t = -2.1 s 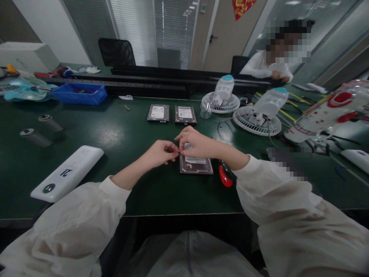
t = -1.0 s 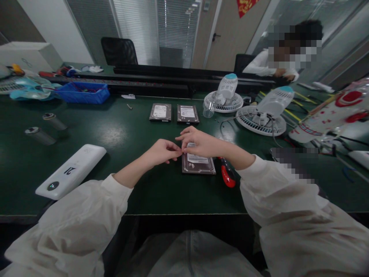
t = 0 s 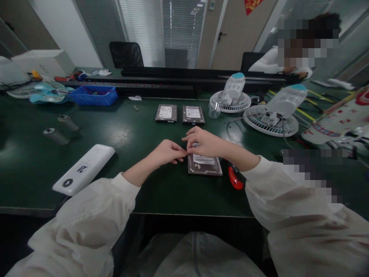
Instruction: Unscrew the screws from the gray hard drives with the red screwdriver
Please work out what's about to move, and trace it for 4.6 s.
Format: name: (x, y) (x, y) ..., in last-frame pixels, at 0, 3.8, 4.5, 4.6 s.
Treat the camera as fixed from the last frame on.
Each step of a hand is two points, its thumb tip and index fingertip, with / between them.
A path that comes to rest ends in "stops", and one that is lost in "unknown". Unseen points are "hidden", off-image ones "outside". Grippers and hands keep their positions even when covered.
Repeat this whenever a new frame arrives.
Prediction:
left hand: (190, 154)/(187, 156) (180, 155)/(190, 153) stops

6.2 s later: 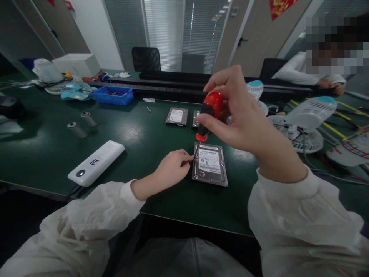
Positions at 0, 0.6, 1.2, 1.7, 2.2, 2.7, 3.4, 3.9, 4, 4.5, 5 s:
red and black screwdriver: (204, 127) (207, 127) (211, 128) (211, 130) (210, 130) (214, 130) (211, 129) (211, 131) (210, 131) stops
left hand: (188, 161)/(197, 160) (186, 161)/(196, 160) (187, 162)/(195, 160) (191, 161)/(197, 162) (191, 162)/(198, 162) (192, 162)/(198, 163) (192, 163)/(195, 165) (190, 167)/(193, 162) (189, 169)/(192, 161) (185, 176)/(191, 159) (186, 177)/(192, 159)
right hand: (198, 119)/(202, 97) (207, 110)/(203, 98) (206, 113)/(201, 92) (205, 112)/(206, 101) (211, 110)/(201, 100) (218, 109)/(208, 100) (215, 107)/(205, 99) (218, 110)/(208, 105) (210, 112)/(208, 103) (207, 110)/(207, 103) (210, 110)/(203, 104)

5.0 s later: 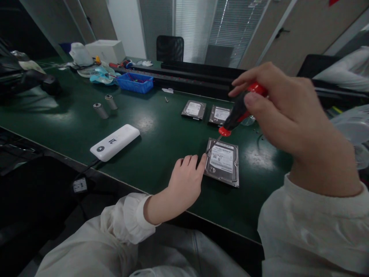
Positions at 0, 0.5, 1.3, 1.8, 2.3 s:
right hand: (239, 99)/(230, 93) (245, 101)/(232, 88) (237, 106)/(227, 88) stops

